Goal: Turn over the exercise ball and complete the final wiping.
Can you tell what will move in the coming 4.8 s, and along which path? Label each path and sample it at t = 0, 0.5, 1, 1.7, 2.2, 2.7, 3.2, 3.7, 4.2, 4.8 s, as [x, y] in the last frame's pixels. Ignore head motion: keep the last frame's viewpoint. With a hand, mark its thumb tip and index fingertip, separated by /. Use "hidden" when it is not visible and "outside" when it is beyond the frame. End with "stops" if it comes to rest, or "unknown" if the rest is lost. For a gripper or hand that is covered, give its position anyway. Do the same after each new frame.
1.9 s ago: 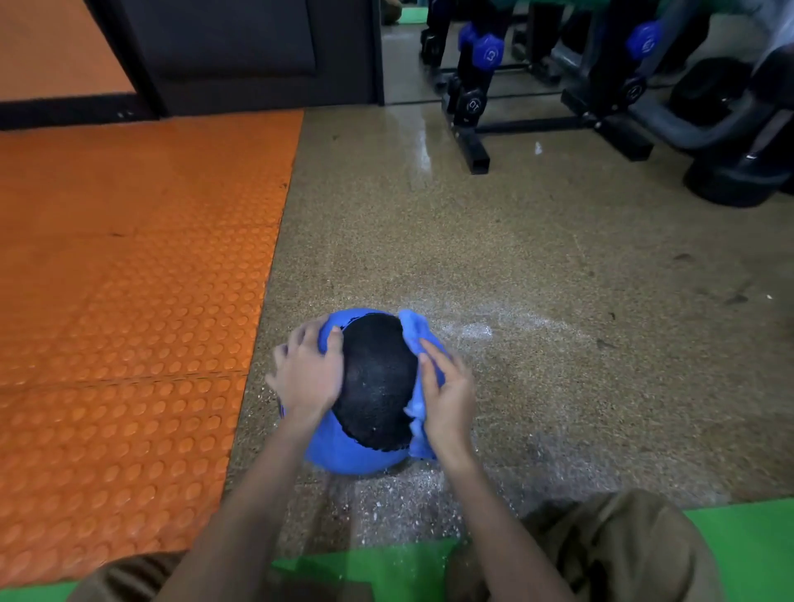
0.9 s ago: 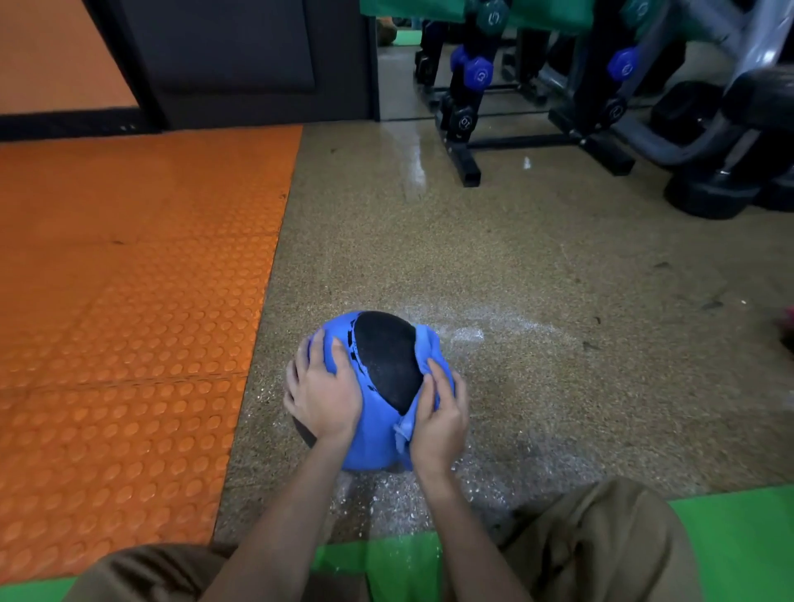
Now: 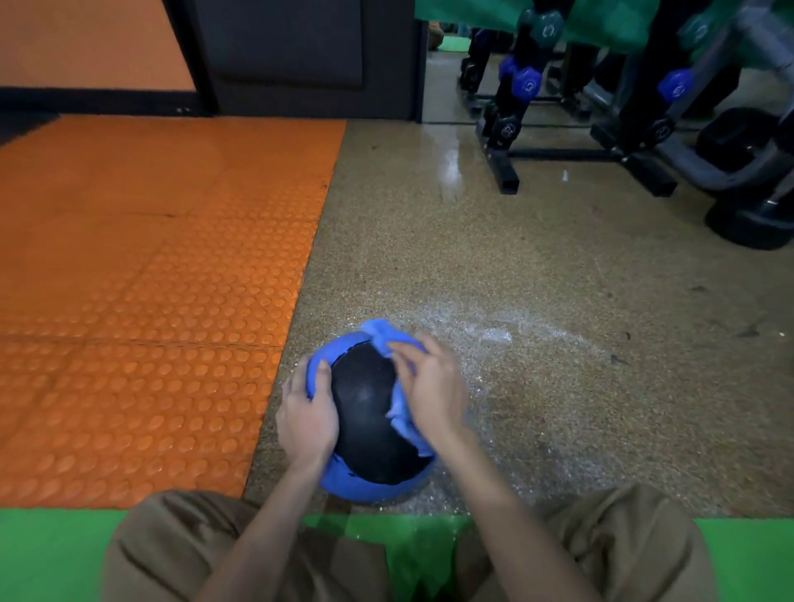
blue and black medicine ball: [367, 416] [404, 438] [401, 442] [400, 429] [370, 420] [319, 415] [325, 404] [334, 400] [330, 357] [326, 347]
blue cleaning cloth: [399, 382] [482, 389] [458, 398] [412, 368] [456, 428] [390, 388] [372, 361] [385, 372] [352, 321] [370, 321]
left hand: [320, 361]/[305, 354] [380, 391]/[382, 360] [365, 377]/[357, 354] [357, 354]/[355, 339] [316, 343]/[315, 338] [256, 372]/[262, 357] [276, 355]/[272, 339] [276, 348]/[274, 335] [304, 320]/[284, 306] [293, 305]/[275, 299]
right hand: [397, 353]/[389, 345] [462, 341]/[461, 330] [454, 362]/[457, 351] [393, 338]/[388, 324] [450, 392]/[452, 386] [389, 346]/[393, 340] [372, 330]/[378, 317] [377, 352]/[383, 342] [345, 295]/[348, 284] [375, 294]/[378, 290]

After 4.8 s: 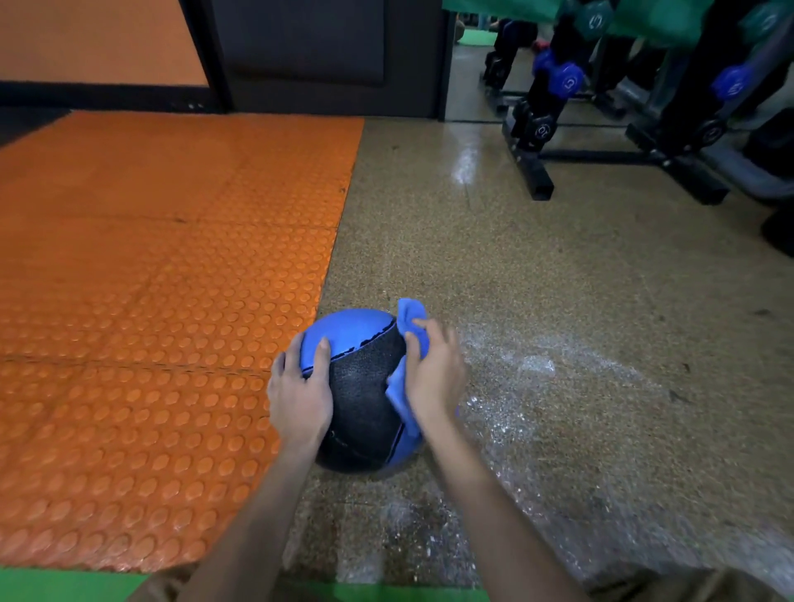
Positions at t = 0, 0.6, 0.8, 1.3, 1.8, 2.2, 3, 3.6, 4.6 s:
blue and black medicine ball: [357, 390] [349, 396] [336, 408] [307, 448] [311, 444] [319, 456] [285, 456] [292, 440] [281, 444]
blue cleaning cloth: [408, 360] [363, 410] [420, 496] [378, 451] [385, 481] [394, 466] [302, 446] [371, 444] [358, 434]
left hand: [320, 341]/[298, 330] [279, 355]/[271, 351] [268, 387]/[261, 391] [291, 359]/[282, 348] [290, 362]/[285, 346] [305, 379]/[293, 364] [273, 386]/[260, 360] [298, 365]/[291, 347] [272, 375]/[271, 353]
right hand: [414, 329]/[417, 322] [359, 413]/[360, 397] [428, 467]/[433, 452] [393, 415]/[396, 408] [413, 434]/[416, 431] [421, 420]/[420, 417] [307, 416]/[307, 392] [383, 404]/[384, 397] [367, 390]/[368, 386]

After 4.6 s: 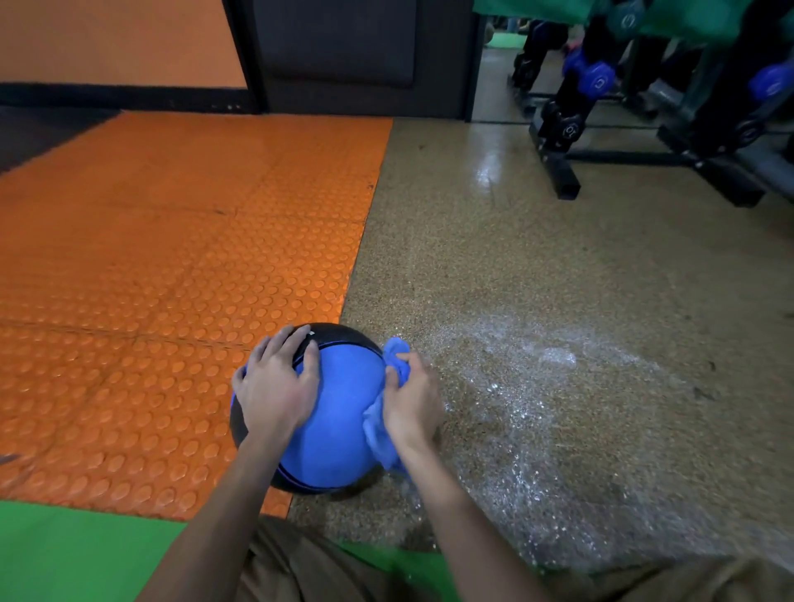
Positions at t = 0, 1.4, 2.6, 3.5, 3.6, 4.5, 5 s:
blue and black medicine ball: [316, 407] [384, 457] [410, 446] [435, 430] [440, 427] [469, 429] [486, 424]
blue cleaning cloth: [386, 403] [467, 388] [459, 415] [492, 405] [504, 396] [504, 410] [545, 416]
left hand: [311, 343]/[309, 325] [368, 387]/[351, 362] [398, 375]/[379, 350] [437, 373]/[410, 347] [439, 371]/[416, 349] [455, 367]/[427, 341] [497, 380]/[454, 347]
right hand: [395, 364]/[396, 361] [455, 348]/[458, 322] [464, 400]/[467, 379] [490, 410]/[496, 388] [514, 383]/[517, 370] [508, 391]/[511, 374] [547, 417]/[546, 393]

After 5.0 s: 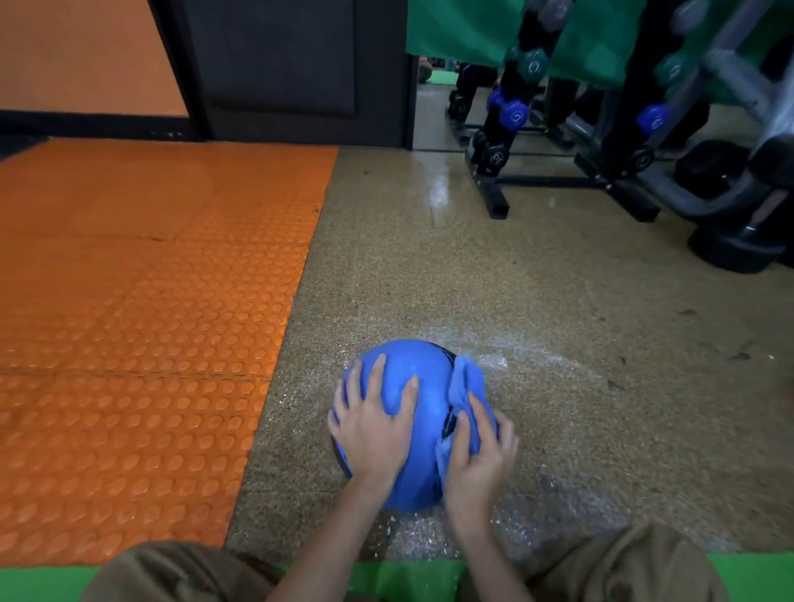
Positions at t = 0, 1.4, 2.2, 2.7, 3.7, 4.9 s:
blue and black medicine ball: [409, 425] [441, 428] [440, 425] [438, 426] [438, 425] [415, 434]
blue cleaning cloth: [462, 412] [461, 381] [509, 418] [513, 433] [439, 393] [425, 375]
left hand: [415, 382]/[382, 356] [402, 370]/[396, 354] [412, 365]/[399, 348] [409, 374]/[393, 350] [398, 387]/[390, 366] [371, 393]/[356, 370]
right hand: [461, 412]/[464, 392] [450, 356]/[450, 344] [518, 383]/[512, 385] [520, 398]/[517, 397] [433, 378]/[428, 372] [432, 359]/[430, 345]

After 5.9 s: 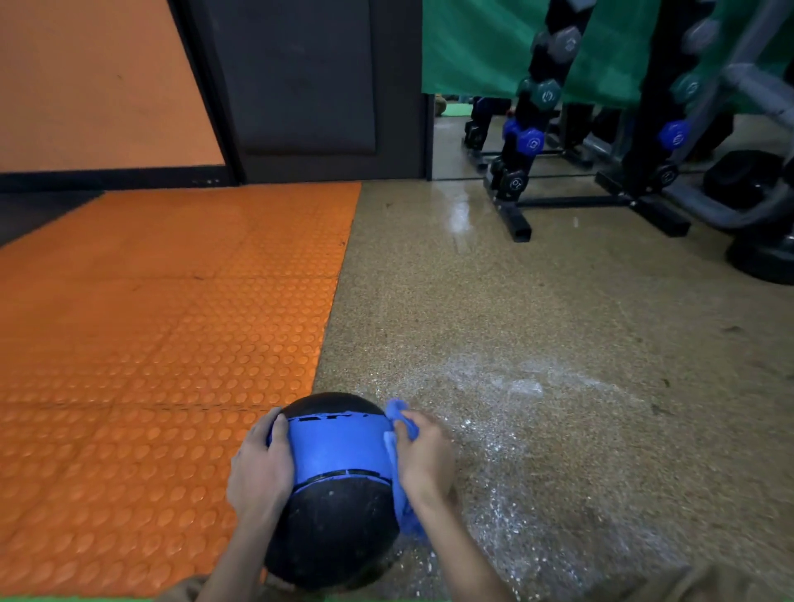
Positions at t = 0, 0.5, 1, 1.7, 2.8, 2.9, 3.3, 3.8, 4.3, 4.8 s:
blue and black medicine ball: [333, 490] [331, 480] [343, 458] [350, 439] [365, 466] [364, 465] [370, 468] [381, 483] [394, 491] [377, 491]
blue cleaning cloth: [401, 465] [408, 476] [421, 463] [380, 380] [379, 403] [384, 392] [381, 428] [411, 462] [437, 452] [426, 427]
left hand: [277, 415]/[281, 403] [275, 404]/[279, 395] [295, 400]/[292, 392] [316, 383]/[286, 381] [334, 402]/[324, 384] [334, 405]/[323, 388] [341, 404]/[333, 386] [353, 410]/[344, 395] [361, 415]/[370, 402] [317, 430]/[314, 413]
right hand: [402, 411]/[401, 401] [406, 423]/[406, 414] [418, 405]/[416, 397] [372, 363]/[371, 350] [377, 384]/[373, 374] [383, 371]/[379, 358] [377, 422]/[371, 412] [411, 464]/[408, 446] [433, 446]/[431, 431] [420, 400]/[419, 393]

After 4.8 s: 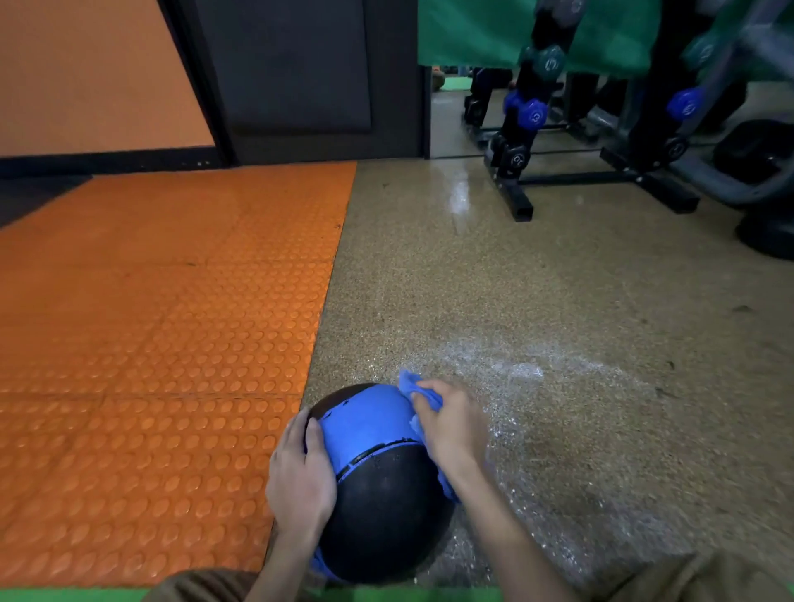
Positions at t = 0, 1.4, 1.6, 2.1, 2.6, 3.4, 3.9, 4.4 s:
blue and black medicine ball: [371, 483] [356, 483] [345, 478] [329, 482] [340, 486] [354, 480] stops
blue cleaning cloth: [422, 416] [394, 425] [427, 463] [405, 464] [435, 492] [445, 504] [406, 445] [427, 447]
left hand: [307, 422]/[305, 403] [359, 405]/[327, 386] [331, 403]/[309, 387] [296, 412]/[284, 395] [322, 414]/[303, 396] [348, 410]/[326, 389] [338, 404]/[319, 388] [350, 409]/[329, 387]
right hand: [415, 388]/[414, 381] [380, 426]/[381, 412] [425, 420]/[424, 418] [400, 419]/[397, 420] [430, 430]/[424, 437] [443, 452]/[434, 455] [400, 406]/[401, 397] [412, 395]/[410, 395]

